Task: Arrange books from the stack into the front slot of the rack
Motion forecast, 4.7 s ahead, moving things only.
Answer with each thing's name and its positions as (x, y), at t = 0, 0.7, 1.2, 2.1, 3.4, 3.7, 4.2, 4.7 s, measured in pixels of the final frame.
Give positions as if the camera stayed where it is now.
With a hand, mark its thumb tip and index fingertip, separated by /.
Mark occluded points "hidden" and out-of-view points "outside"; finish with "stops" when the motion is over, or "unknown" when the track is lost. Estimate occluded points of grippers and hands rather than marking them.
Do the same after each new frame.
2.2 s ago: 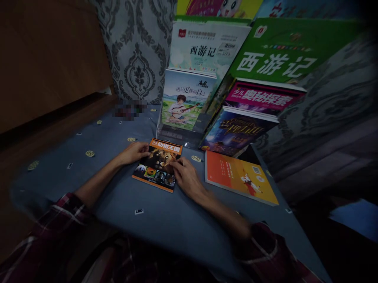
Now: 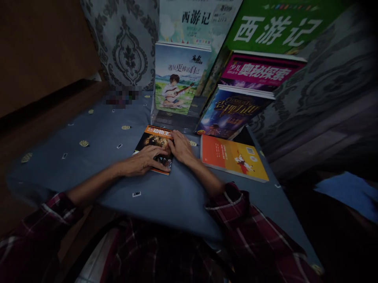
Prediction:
orange and black book with lion cover: (155, 149) (154, 149) (156, 149) (155, 148) (163, 146) (155, 154) (146, 149) (147, 147)
left hand: (155, 164)/(170, 172) (153, 163)/(160, 171) (147, 148)/(152, 153) (147, 134)/(148, 133) (155, 127)/(152, 130) (151, 135)/(151, 128) (153, 133)/(158, 133) (166, 164)/(167, 155)
right hand: (168, 140)/(168, 133) (165, 143)/(168, 133) (159, 169)/(168, 145) (161, 172)/(167, 144) (180, 151)/(181, 136) (175, 154)/(173, 144) (168, 160)/(160, 156) (174, 141)/(168, 136)

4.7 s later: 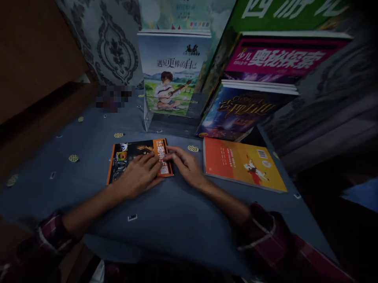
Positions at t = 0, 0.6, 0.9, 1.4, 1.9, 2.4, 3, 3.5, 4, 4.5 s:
left hand: (163, 177)/(164, 166) (163, 172)/(165, 172) (163, 177)/(165, 168) (128, 186)/(129, 162) (128, 188)/(131, 170) (131, 197)/(134, 183) (128, 197)/(129, 191) (125, 195)/(128, 196) (129, 167)/(130, 166) (133, 148)/(131, 143)
right hand: (171, 153)/(163, 145) (172, 151)/(164, 149) (164, 161)/(161, 158) (162, 168)/(158, 165) (164, 165)/(156, 161) (166, 162)/(154, 156) (156, 174)/(146, 171) (150, 183)/(137, 182) (145, 196)/(133, 193) (158, 167)/(155, 158)

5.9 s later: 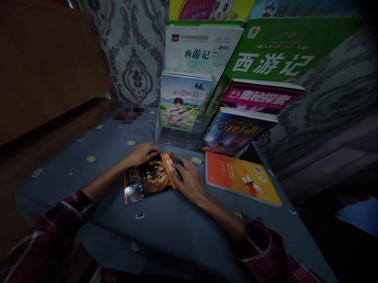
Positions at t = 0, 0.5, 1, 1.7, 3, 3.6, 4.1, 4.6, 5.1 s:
orange and black book with lion cover: (151, 177) (150, 178) (150, 176) (151, 178) (163, 166) (159, 157) (180, 106) (184, 110) (178, 119)
left hand: (158, 154)/(160, 156) (157, 158)/(162, 157) (156, 158)/(162, 158) (155, 158)/(150, 158) (152, 139)/(152, 147) (137, 141)/(139, 155) (147, 84)/(147, 112) (162, 96)/(162, 113) (159, 109)/(161, 112)
right hand: (172, 172)/(170, 164) (160, 168)/(159, 155) (164, 187)/(163, 165) (168, 198)/(165, 173) (181, 160)/(170, 161) (171, 172)/(162, 163) (196, 117)/(190, 101) (198, 116)/(194, 104) (191, 124)/(189, 116)

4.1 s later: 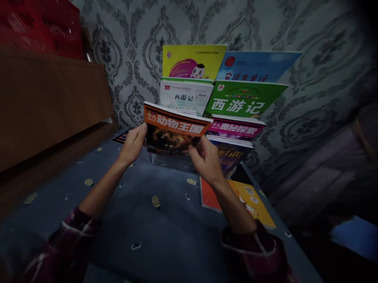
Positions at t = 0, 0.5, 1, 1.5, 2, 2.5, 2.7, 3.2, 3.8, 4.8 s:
orange and black book with lion cover: (173, 136) (177, 137) (172, 144) (172, 147) (172, 147) (173, 147) (172, 147) (172, 148) (171, 153) (172, 152)
left hand: (147, 123)/(146, 141) (158, 126)/(158, 139) (156, 135)/(158, 137) (156, 138)/(158, 138) (157, 140)/(158, 137) (155, 139)/(158, 139) (156, 139)/(158, 138) (150, 138)/(153, 135) (131, 148)/(126, 144) (124, 149)/(124, 148)
right hand: (186, 145)/(181, 133) (189, 142)/(185, 133) (183, 148)/(182, 141) (183, 153)/(184, 152) (183, 154)/(184, 153) (182, 154)/(184, 153) (182, 153)/(184, 153) (184, 151)/(186, 152) (185, 156)/(184, 157) (169, 209)/(161, 195)

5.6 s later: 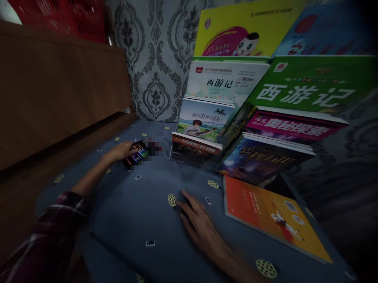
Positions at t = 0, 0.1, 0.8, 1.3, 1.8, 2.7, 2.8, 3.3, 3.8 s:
black book with colorful pictures and barcode: (135, 153) (136, 153) (145, 171) (157, 192) (158, 197) (161, 196) (161, 196) (164, 199) (165, 201)
left hand: (136, 151)/(135, 145) (140, 148)/(136, 144) (146, 168)/(147, 158) (162, 192)/(165, 175) unknown
right hand: (183, 214)/(174, 203) (183, 213)/(174, 203) (182, 213)/(174, 203) (183, 205)/(174, 194) (173, 201)/(176, 184) (151, 202)/(153, 182) (164, 200)/(163, 182) (190, 192)/(181, 181) (189, 193)/(180, 182)

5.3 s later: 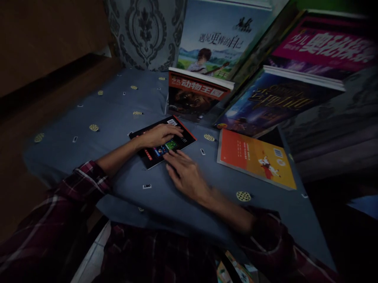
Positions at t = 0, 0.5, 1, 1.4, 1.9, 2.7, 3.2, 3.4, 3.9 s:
black book with colorful pictures and barcode: (162, 141) (162, 139) (161, 140) (157, 140) (155, 135) (155, 134) (152, 134) (154, 136) (165, 141)
left hand: (173, 136)/(184, 138) (173, 133)/(181, 135) (172, 131)/(179, 132) (179, 153)/(180, 138) (173, 152)/(172, 147) (179, 149)/(171, 149) (152, 128)/(157, 126) (145, 126)/(151, 121) (153, 135)/(154, 132)
right hand: (167, 165)/(158, 157) (142, 178)/(133, 167) (164, 170)/(154, 164) (191, 142)/(184, 134) (192, 143)/(183, 137) (190, 143)/(183, 136) (179, 153)/(171, 150) (183, 150)/(174, 147) (193, 142)/(184, 135)

